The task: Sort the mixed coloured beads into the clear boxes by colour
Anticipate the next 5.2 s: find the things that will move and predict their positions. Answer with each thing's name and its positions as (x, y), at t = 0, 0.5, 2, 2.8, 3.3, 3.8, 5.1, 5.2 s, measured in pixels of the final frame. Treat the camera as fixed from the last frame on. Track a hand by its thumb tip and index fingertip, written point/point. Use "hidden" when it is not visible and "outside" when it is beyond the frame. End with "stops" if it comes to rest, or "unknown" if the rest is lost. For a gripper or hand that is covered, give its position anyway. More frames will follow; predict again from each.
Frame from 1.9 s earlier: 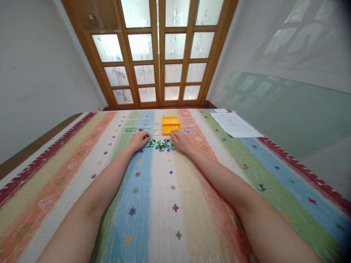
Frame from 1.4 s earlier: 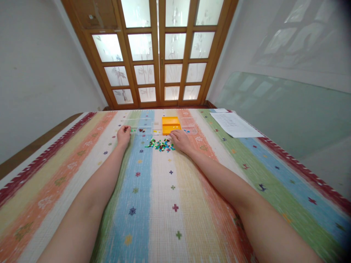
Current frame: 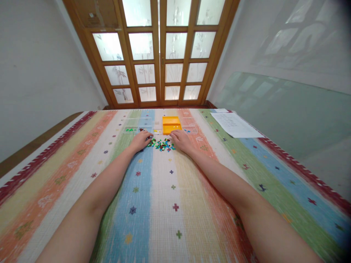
white bead: hidden hidden (165, 138) (174, 130) hidden hidden hidden hidden
left hand: (151, 140)/(153, 138) (152, 140)/(154, 140) (163, 139)/(163, 139) (151, 136)/(152, 137) (170, 147)/(173, 143) (167, 143)/(171, 140) (148, 133)/(150, 132) (149, 134)/(151, 133)
right hand: (171, 134)/(169, 137) (171, 134)/(169, 137) (168, 139)/(168, 141) (175, 132)/(173, 132) (175, 130)/(173, 131) (175, 130)/(173, 132) (175, 146)/(172, 146) (175, 146)/(173, 145)

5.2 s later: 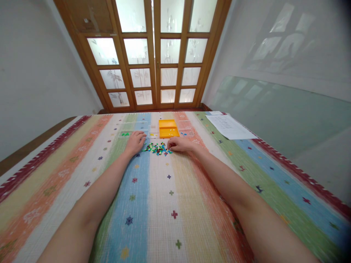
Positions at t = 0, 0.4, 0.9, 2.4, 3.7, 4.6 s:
blue bead: (169, 149) (183, 130) hidden hidden hidden hidden
left hand: (145, 138)/(148, 137) (146, 138)/(148, 138) (145, 142)/(147, 142) (157, 147)/(161, 147) (142, 144)/(141, 146) (143, 152)/(143, 151)
right hand: (172, 149)/(170, 149) (183, 130)/(181, 130) (181, 132)/(178, 132) (165, 144)/(162, 143) stops

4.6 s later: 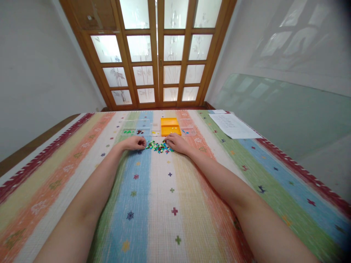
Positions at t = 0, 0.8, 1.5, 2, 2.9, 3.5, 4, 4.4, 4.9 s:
green bead: (145, 147) (130, 131) hidden hidden hidden hidden hidden hidden hidden
green bead: hidden hidden (147, 148) (146, 147) (130, 131) hidden hidden hidden hidden
white bead: hidden hidden hidden hidden hidden hidden hidden (149, 143) (161, 140)
left hand: (145, 150)/(145, 149) (131, 132)/(131, 131) (144, 144)/(143, 144) (146, 150)/(145, 149) (132, 132)/(130, 132) (129, 131)/(128, 131) (147, 149)/(148, 147) (150, 145)/(149, 145) (160, 141)/(160, 142)

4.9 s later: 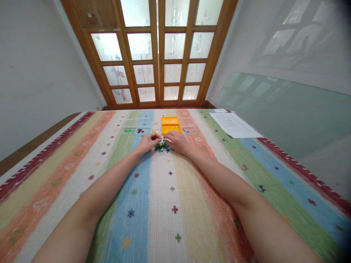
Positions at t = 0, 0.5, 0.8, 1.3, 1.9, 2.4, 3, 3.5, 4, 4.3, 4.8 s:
white bead: (161, 139) (163, 140) (170, 135) (177, 129) hidden hidden hidden hidden hidden hidden hidden
blue bead: hidden hidden hidden hidden hidden (167, 143) (169, 138) (188, 125) hidden hidden hidden
left hand: (161, 140)/(161, 141) (163, 141)/(163, 142) (162, 142)/(162, 143) (164, 146)/(166, 144) (165, 148)/(169, 148) (161, 145)/(164, 145) stops
right hand: (165, 141)/(163, 140) (165, 141)/(164, 142) (171, 135)/(170, 136) (178, 129)/(177, 129) (174, 134)/(172, 135) (168, 144)/(168, 144) (170, 138)/(170, 139) (190, 125)/(188, 125) (170, 139)/(168, 139) (168, 142)/(165, 141) (167, 143)/(166, 143)

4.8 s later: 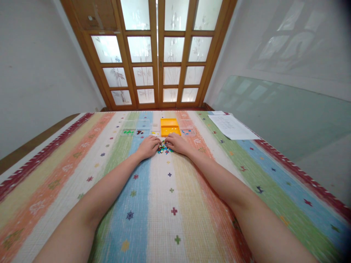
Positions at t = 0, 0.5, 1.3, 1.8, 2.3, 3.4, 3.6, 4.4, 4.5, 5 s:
left hand: (160, 145)/(163, 145) (161, 146)/(165, 145) (161, 147)/(165, 144) (154, 138)/(156, 133) (128, 128)/(128, 124) (154, 143)/(157, 145) (152, 143)/(156, 143) (150, 142)/(152, 143) (150, 141)/(151, 143) (149, 139)/(150, 139)
right hand: (167, 145)/(165, 144) (175, 133)/(175, 134) (182, 131)/(180, 132) (181, 131)/(180, 133) (180, 132)/(179, 133) (178, 133)/(177, 135) stops

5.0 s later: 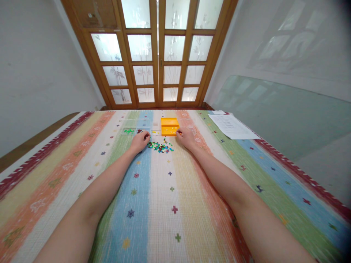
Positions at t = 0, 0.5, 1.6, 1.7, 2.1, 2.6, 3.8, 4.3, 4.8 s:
green bead: hidden hidden hidden hidden hidden (148, 140) (128, 128) hidden hidden
left hand: (149, 138)/(150, 138) (149, 135)/(151, 136) (139, 131)/(139, 126) (141, 132)/(142, 129) (146, 138)/(148, 137) (148, 140)/(149, 141) (128, 130)/(128, 127) (148, 138)/(150, 138) (149, 141)/(152, 143)

